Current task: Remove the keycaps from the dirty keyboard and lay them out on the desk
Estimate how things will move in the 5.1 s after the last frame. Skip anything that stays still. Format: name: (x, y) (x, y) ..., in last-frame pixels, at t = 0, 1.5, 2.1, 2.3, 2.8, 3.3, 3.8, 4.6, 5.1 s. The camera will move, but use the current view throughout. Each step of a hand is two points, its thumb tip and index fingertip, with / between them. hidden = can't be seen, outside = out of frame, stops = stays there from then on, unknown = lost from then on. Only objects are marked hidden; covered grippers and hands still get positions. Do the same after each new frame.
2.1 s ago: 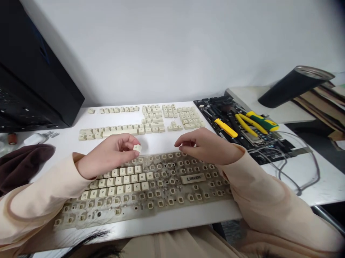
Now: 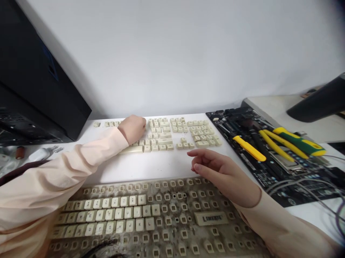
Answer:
left hand: (142, 128)/(141, 132) (136, 148)/(142, 149) outside/(193, 257) outside outside/(194, 257) outside/(192, 255) outside/(187, 254) outside/(194, 257) outside
right hand: (191, 165)/(186, 156) (192, 167)/(187, 157) (188, 175)/(182, 169) (188, 176)/(181, 171) (182, 209)/(181, 187) (183, 253)/(164, 204) (182, 241)/(163, 200) (181, 240)/(163, 199) (184, 244)/(163, 199)

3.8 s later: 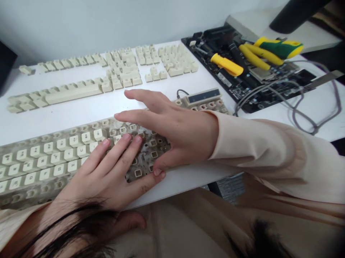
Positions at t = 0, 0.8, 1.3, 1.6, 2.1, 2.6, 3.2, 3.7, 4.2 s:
left hand: (134, 210)/(157, 172) (141, 202)/(162, 171) (138, 205)/(163, 172) (144, 213)/(163, 172) (144, 212)/(162, 171) (155, 217)/(163, 191) (160, 221)/(161, 212) outside/(11, 250) outside
right hand: (151, 163)/(116, 122) (151, 163)/(119, 124) (153, 164)/(120, 124) (152, 166)/(121, 124) (146, 119)/(124, 83) unknown

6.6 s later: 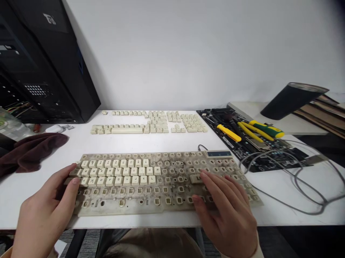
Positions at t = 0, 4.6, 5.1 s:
cream number keycap: (146, 163) (152, 105) hidden

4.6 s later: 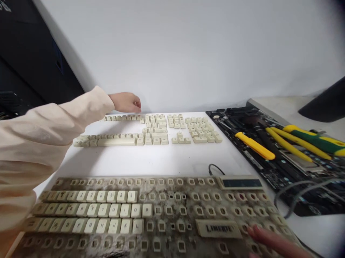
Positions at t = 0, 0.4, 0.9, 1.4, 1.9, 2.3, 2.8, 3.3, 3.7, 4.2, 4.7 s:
cream letter keycap: (147, 210) (147, 210) hidden hidden hidden (154, 212) (201, 151) (201, 151) (226, 147) (231, 147) (197, 157)
left hand: (140, 111)/(140, 109) (162, 185)/(166, 174) (148, 218)/(159, 209) (146, 216)/(161, 211) (145, 211)/(156, 207) (144, 210)/(155, 209) (138, 214)/(148, 223) (137, 214)/(159, 214) (135, 208)/(150, 229) (137, 206)/(149, 223) (161, 192)/(168, 181)

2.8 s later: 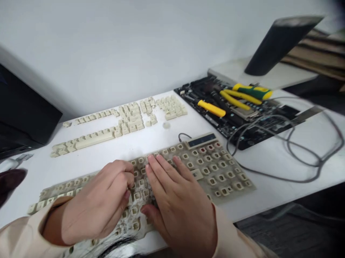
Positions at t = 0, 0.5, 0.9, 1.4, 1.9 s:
cream letter keycap: (167, 125) (167, 125) (190, 118) (191, 116) (154, 129)
left hand: (124, 190)/(133, 193) (122, 190)/(138, 183) (119, 186)/(133, 195) (120, 184)/(131, 191) (133, 166)/(139, 156)
right hand: (139, 201)/(144, 168) (207, 109)/(200, 111) (191, 120)/(189, 119) (195, 117)/(191, 119) (159, 128)/(143, 122)

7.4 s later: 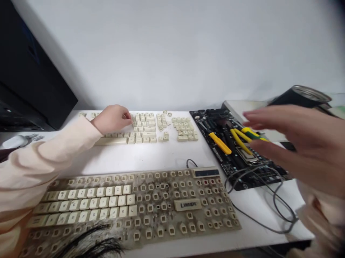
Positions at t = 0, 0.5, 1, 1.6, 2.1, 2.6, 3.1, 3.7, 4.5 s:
cream arrow keycap: hidden hidden hidden (176, 165) (178, 182) (184, 206) (195, 172) (177, 142) (177, 148)

